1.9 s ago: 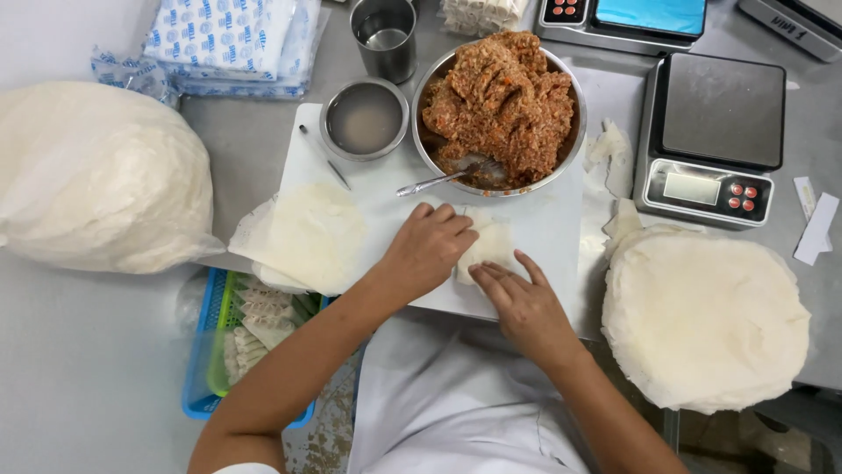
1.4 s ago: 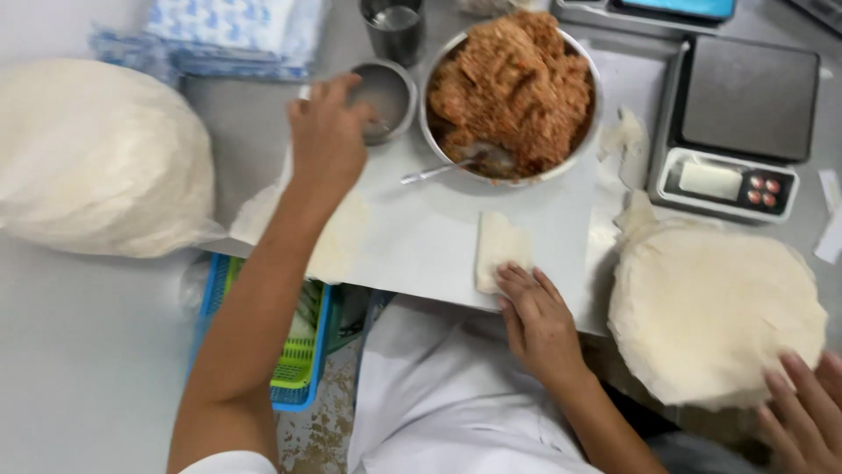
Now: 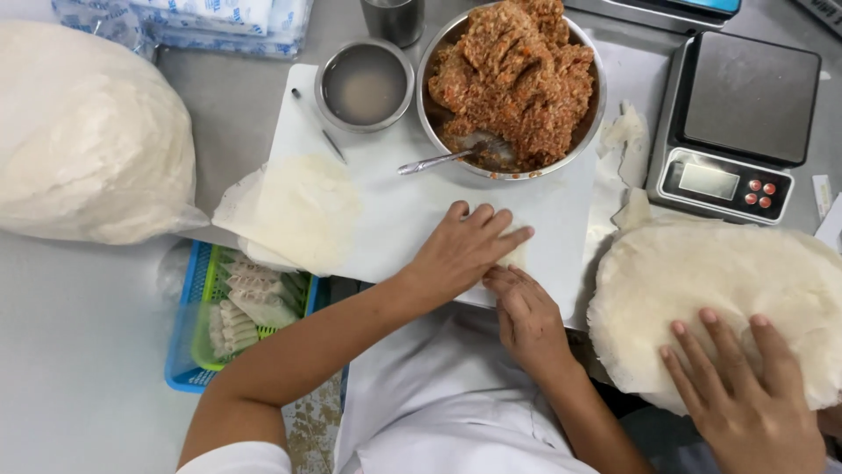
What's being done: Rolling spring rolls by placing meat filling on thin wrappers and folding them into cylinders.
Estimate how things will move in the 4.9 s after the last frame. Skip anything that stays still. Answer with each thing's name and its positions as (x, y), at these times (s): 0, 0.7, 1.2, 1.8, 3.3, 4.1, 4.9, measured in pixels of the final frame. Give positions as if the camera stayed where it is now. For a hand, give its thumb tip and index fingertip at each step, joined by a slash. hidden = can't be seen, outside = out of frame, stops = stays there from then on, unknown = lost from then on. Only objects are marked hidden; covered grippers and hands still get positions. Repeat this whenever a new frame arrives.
thin spring roll wrapper / roll: (513, 253) (497, 250) (498, 252) (502, 241) (508, 242) (504, 228) (500, 235)
left hand: (495, 237)/(530, 218) (478, 284)/(478, 277) (485, 280)/(495, 260) (500, 262)/(499, 257) (504, 243)/(501, 238) (488, 225)/(490, 222) (485, 249)/(491, 227)
right hand: (496, 287)/(483, 278) (511, 293)/(506, 282) (519, 287)/(517, 281) (528, 258)/(526, 247) (521, 239)/(518, 236) (519, 230)/(518, 230) (514, 251)/(511, 232)

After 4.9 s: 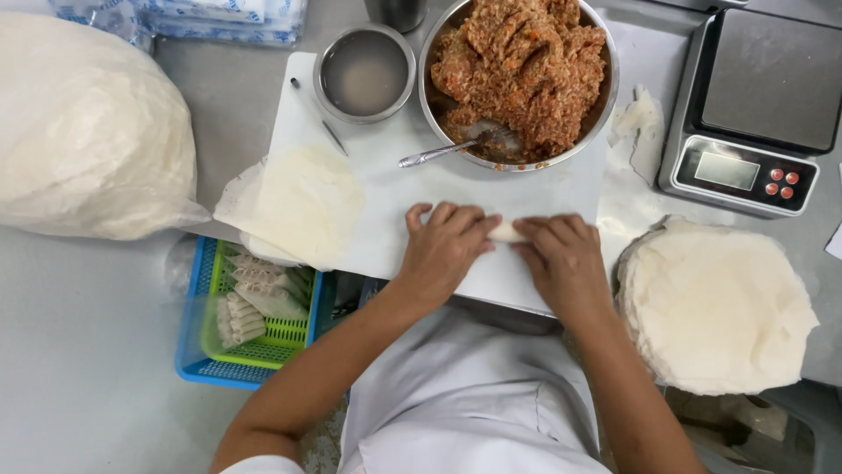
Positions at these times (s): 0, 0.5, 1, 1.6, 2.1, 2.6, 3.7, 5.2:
thin spring roll wrapper / roll: (505, 232) (507, 259) (503, 269) (514, 237) (536, 263) (515, 300) (504, 274) (367, 203)
thin spring roll wrapper / roll: (295, 205) (295, 205) (295, 205) (295, 205) (295, 205) (295, 205) (295, 205) (477, 386)
left hand: (490, 246)/(496, 223) (490, 271)/(498, 248) (487, 275)/(484, 261) (510, 242)/(511, 229) (531, 286)/(522, 267) (507, 288)/(509, 283) (497, 282)/(498, 262) (482, 349)/(500, 342)
right hand: (519, 248)/(516, 228) (518, 275)/(516, 257) (524, 275)/(519, 264) (521, 238)/(516, 229) (543, 276)/(529, 244) (520, 298)/(492, 286) (510, 283)/(516, 272) (471, 354)/(482, 302)

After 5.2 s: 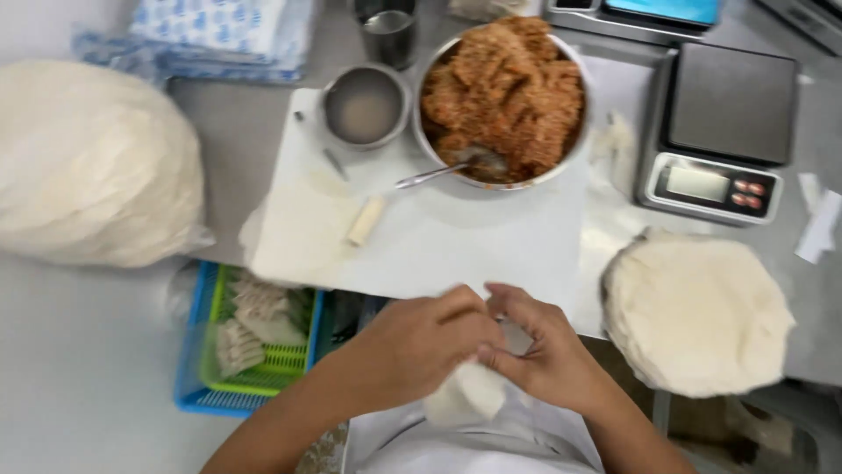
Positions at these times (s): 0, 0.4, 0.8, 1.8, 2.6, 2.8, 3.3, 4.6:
thin spring roll wrapper / roll: (474, 382) (513, 341) (498, 270) (504, 254) stops
metal fork: (442, 171) (442, 171) (442, 171) (457, 164) (455, 140) (452, 139) (465, 269) (462, 256)
left hand: (477, 348)/(493, 340) (473, 310)/(465, 309) (446, 223)/(451, 208) (444, 175)/(438, 172) (426, 148)/(443, 142) (426, 154)/(446, 149) (432, 268)/(452, 264) (429, 263)/(446, 258)
right hand: (467, 356)/(475, 306) (553, 329)/(556, 324) (552, 254)/(552, 234) (460, 267)/(455, 232) (421, 293)/(445, 229) (421, 294)/(443, 228) (508, 319)/(530, 273) (488, 319)/(519, 267)

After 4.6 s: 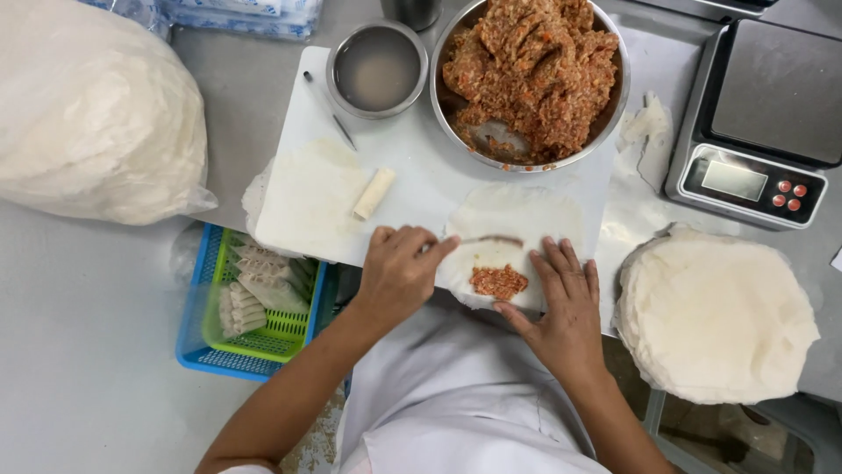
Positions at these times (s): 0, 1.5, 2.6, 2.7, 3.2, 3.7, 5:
thin spring roll wrapper / roll: (510, 245) (513, 227) (529, 228) (529, 227) (511, 218) (505, 228) (508, 257)
metal fork: (471, 240) (456, 144) stops
left hand: (436, 245)/(454, 241) (486, 256)/(485, 241) (499, 261)/(521, 258) (496, 261)/(518, 257) (487, 259)/(503, 257) (473, 201)/(487, 200) (491, 231)/(530, 213)
right hand: (492, 307)/(530, 256) (512, 256)/(511, 253) (549, 268)/(546, 263) (535, 265)/(532, 261) (516, 265)/(508, 254) (505, 272)/(489, 251) (502, 299)/(492, 284)

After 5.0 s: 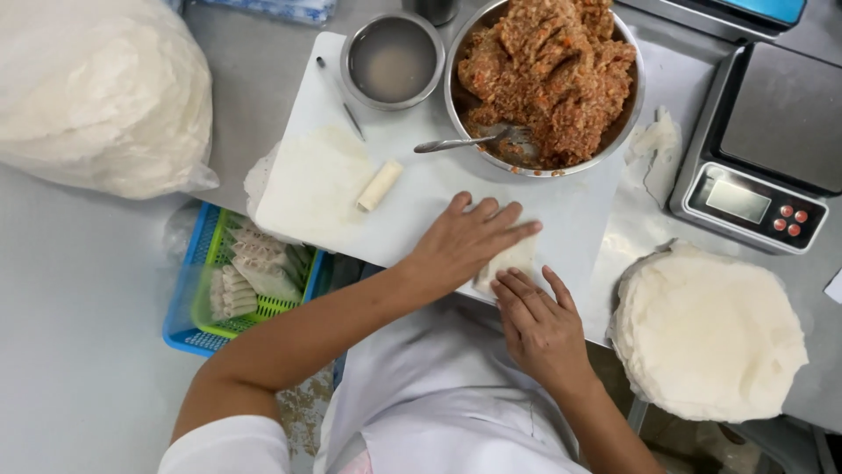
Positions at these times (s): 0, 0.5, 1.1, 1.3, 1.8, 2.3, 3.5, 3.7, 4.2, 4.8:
thin spring roll wrapper / roll: (510, 258) (504, 255) (511, 244) (512, 240) (523, 241) (526, 236) (501, 288) (506, 274) (517, 243) (402, 199)
left hand: (494, 231)/(535, 216) (487, 222)/(513, 204) (498, 264)/(500, 261) (500, 265)/(502, 258) (511, 244)/(508, 246) (509, 239)/(511, 227) (480, 287)/(485, 273) (486, 273)/(485, 263) (503, 248)/(503, 242) (261, 183)/(241, 178)
right hand: (500, 300)/(492, 283) (504, 308)/(508, 275) (523, 273)/(521, 271) (524, 262)/(525, 257) (532, 244)/(530, 245) (530, 248)/(530, 232) (520, 300)/(512, 280) (530, 277)/(524, 265) (526, 256)/(521, 238) (447, 270)/(432, 249)

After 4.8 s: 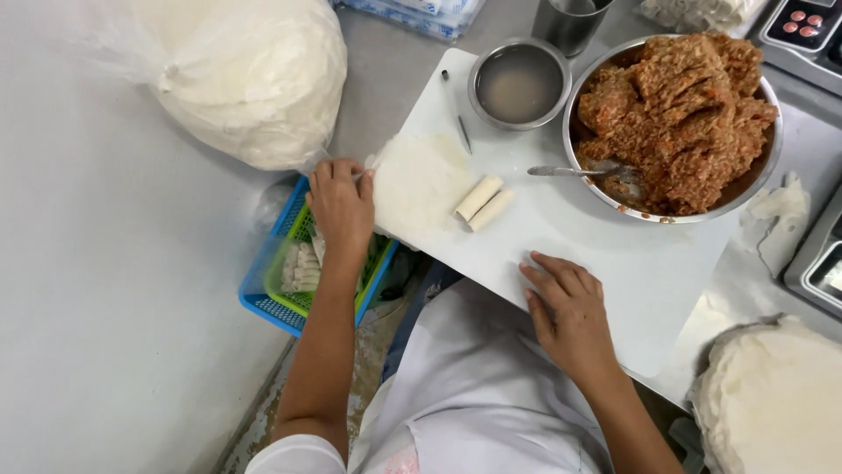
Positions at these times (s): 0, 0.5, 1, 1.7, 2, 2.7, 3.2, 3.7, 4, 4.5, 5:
thin spring roll wrapper: (418, 187) (476, 224) (648, 376) (608, 292) (615, 293) stops
metal fork: (579, 171) (579, 171) (579, 171) (599, 171) (682, 171) (632, 172) (631, 207) (574, 304) (575, 308) (579, 278) (618, 190)
left hand: (370, 175)/(354, 167) (515, 253)/(527, 237) (588, 317)/(606, 290) (573, 163)/(582, 166) (665, 166)/(656, 172) (619, 162)/(608, 174) (595, 198)/(608, 199) (533, 286)/(546, 293) (535, 298)/(549, 301) (542, 277)/(561, 277) (596, 191)/(611, 192)
right hand: (531, 292)/(521, 268) (538, 322)/(602, 256) (678, 407)/(714, 407) (607, 321)/(600, 312) (564, 306)/(589, 268) (560, 306)/(584, 267) (580, 332)/(602, 289) (600, 352)/(645, 321) (594, 346)/(639, 317) (602, 342)/(647, 316) (596, 350)/(644, 319)

